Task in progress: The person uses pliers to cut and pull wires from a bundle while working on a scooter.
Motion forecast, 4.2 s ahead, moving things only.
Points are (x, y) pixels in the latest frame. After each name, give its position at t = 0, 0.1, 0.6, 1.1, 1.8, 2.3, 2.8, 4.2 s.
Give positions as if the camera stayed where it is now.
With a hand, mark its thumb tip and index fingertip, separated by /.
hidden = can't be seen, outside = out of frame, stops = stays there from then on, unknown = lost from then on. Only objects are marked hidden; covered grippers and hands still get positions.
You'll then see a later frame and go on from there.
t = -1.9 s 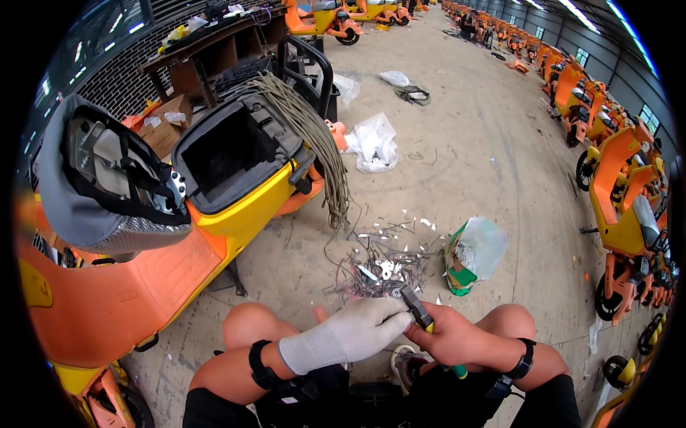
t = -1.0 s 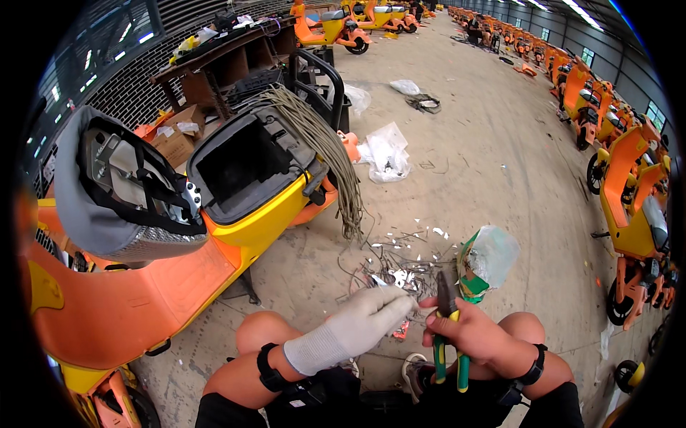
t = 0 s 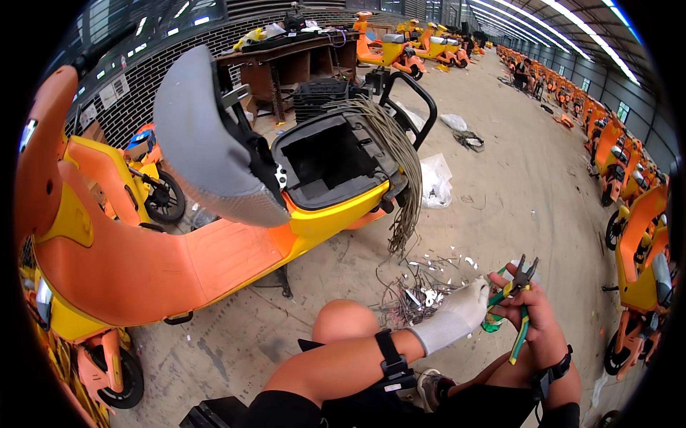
pliers with green and yellow handles: (519, 294) (524, 293) (510, 266) (472, 271) (486, 248) (478, 268) (463, 267) (447, 281)
thin grey wire piece: hidden hidden hidden hidden (471, 273) (438, 265) (440, 241) (437, 271)
left hand: (487, 288)/(483, 289) (494, 282)/(489, 281) (477, 253)/(480, 263) (443, 264)/(446, 269) (487, 224)/(483, 220) (443, 241)/(448, 245) (441, 245)/(442, 252) (435, 265)/(433, 278)
right hand: (512, 302)/(509, 267) (519, 298)/(515, 261) (497, 307)/(487, 257) (459, 300)/(447, 271) (484, 262)/(471, 246) (476, 290)/(470, 282) (462, 285)/(455, 276) (455, 311)/(450, 275)

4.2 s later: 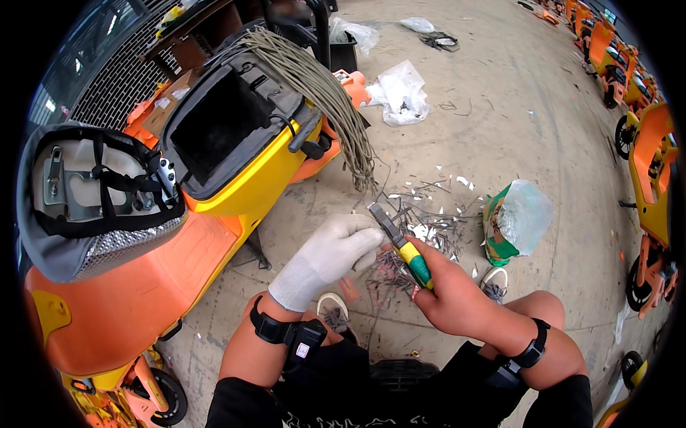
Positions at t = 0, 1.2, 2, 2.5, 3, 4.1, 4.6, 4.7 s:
pliers with green and yellow handles: (406, 249) (418, 257) (425, 249) stops
thin grey wire piece: (384, 241) (392, 238) (392, 221) (393, 228) (391, 228) (390, 227) (391, 219) (391, 217)
left hand: (378, 235)/(382, 251) (392, 236)/(390, 255) (394, 232)/(391, 230) (391, 230)/(397, 241) (389, 230)/(396, 243) (383, 228)/(393, 238) (395, 233)/(391, 233) (395, 234)/(391, 234)
right hand: (421, 295)/(412, 238) (408, 284)/(412, 284) (415, 272)/(423, 271) (419, 277)/(420, 251) (417, 276)/(423, 247) (416, 277)/(421, 241) (416, 274)/(426, 258) (415, 275)/(425, 258)

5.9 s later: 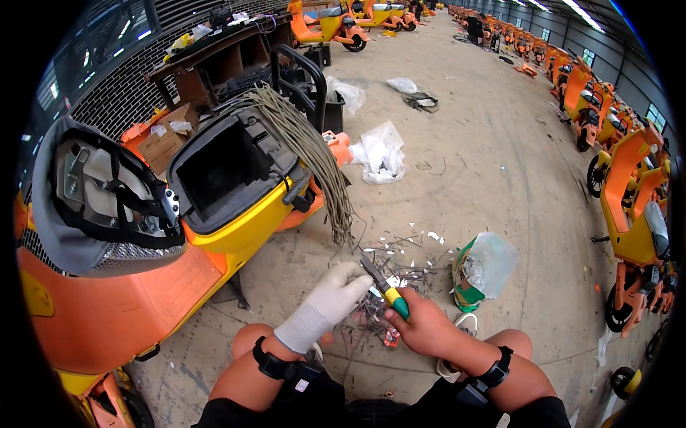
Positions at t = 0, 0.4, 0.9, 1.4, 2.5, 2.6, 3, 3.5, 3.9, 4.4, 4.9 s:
right hand: (387, 314)/(396, 294) (390, 307)/(398, 287) (387, 311)/(395, 290) (391, 316)/(393, 284) (390, 321)/(394, 286) (391, 319)/(395, 285) (390, 317)/(394, 300) (388, 317)/(392, 284) (387, 321)/(389, 305) (390, 314)/(393, 283) (386, 316)/(393, 310)

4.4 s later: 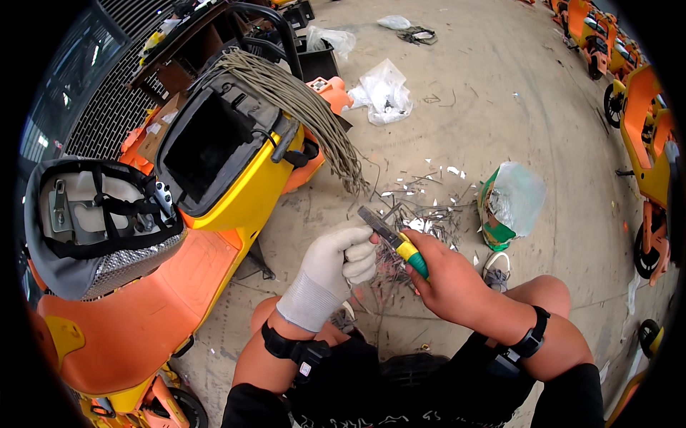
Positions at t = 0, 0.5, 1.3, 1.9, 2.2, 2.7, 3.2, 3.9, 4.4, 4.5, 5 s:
pliers with green and yellow handles: (405, 249) (410, 247) (414, 238) (413, 242) (413, 244) (412, 240) (409, 245) (414, 246) (415, 242) (414, 243) (410, 246)
thin grey wire piece: (371, 229) (380, 218) (380, 214) (380, 215) (378, 226) (380, 216) (372, 226) (380, 219) (377, 215) (378, 213) (374, 223)
left hand: (366, 229)/(371, 239) (379, 227)/(377, 230) (381, 224)/(379, 225) (381, 222)/(384, 225) (372, 223)/(368, 240) (379, 222)/(378, 226) (368, 226)/(367, 240) (379, 227)/(380, 234) (379, 223)/(386, 228) (378, 224)/(378, 224) (367, 225)/(374, 238)
right hand: (409, 268)/(408, 232) (405, 271)/(413, 263) (411, 263)/(419, 239) (410, 267)/(416, 233) (411, 266)/(415, 225) (410, 264)/(418, 238) (409, 268)/(410, 228) (412, 270)/(416, 235) (413, 268)/(418, 235) (410, 267)/(417, 239) (409, 267)/(413, 231)

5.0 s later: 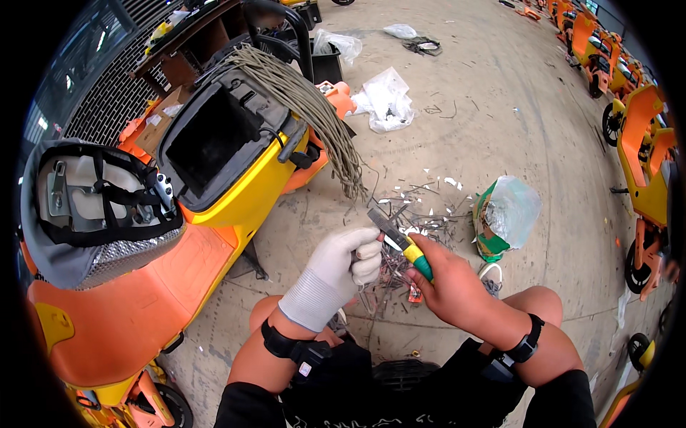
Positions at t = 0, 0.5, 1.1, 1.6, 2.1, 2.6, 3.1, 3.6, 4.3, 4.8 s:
pliers with green and yellow handles: (411, 251) (410, 252) (411, 248) (408, 255) (409, 252) (412, 255) (415, 263) (419, 269) (418, 247) (417, 247)
thin grey wire piece: (377, 228) (379, 218) (379, 225) (379, 221) (381, 222) (385, 229) (382, 241) (381, 248) (387, 223) (381, 224)
left hand: (371, 229)/(377, 242) (382, 231)/(376, 227) (375, 230)/(382, 238) (377, 230)/(376, 235) (380, 233)/(377, 234) (385, 234)/(383, 240) (377, 244)/(380, 252) (376, 251)/(381, 259) (385, 232)/(381, 230) (371, 224)/(382, 238)
right hand: (409, 272)/(414, 237) (404, 274)/(413, 254) (408, 271)/(413, 237) (404, 278)/(400, 268) (403, 280)/(406, 249) (410, 282)/(412, 252) (415, 296)/(404, 264) (422, 302)/(410, 281) (417, 278)/(416, 242) (416, 278)/(413, 238)

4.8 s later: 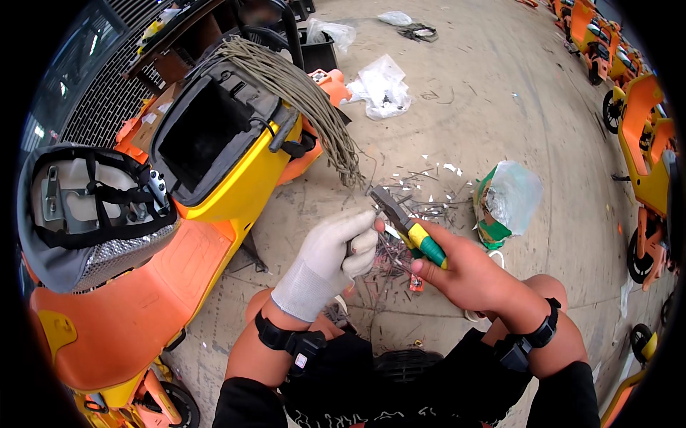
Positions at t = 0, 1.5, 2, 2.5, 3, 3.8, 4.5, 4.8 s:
pliers with green and yellow handles: (415, 234) (422, 239) (417, 239) (416, 242) (423, 250) (433, 233) (480, 228) (446, 250)
thin grey wire piece: (376, 211) (385, 209) (382, 213) (382, 215) (384, 221) (384, 221) (385, 222) (395, 238)
left hand: (367, 212)/(379, 226) (383, 218)/(382, 220) (378, 212)/(386, 228) (378, 215)/(386, 230) (377, 221)/(388, 239) (347, 203)/(351, 206) (371, 238)/(374, 247) (381, 252)/(384, 266)
right hand: (414, 267)/(411, 225) (421, 266)/(416, 246) (414, 271)/(412, 230) (415, 268)/(411, 237) (427, 279)/(411, 260) (432, 258)/(435, 220) (445, 228)/(451, 214) (426, 255)/(413, 237)

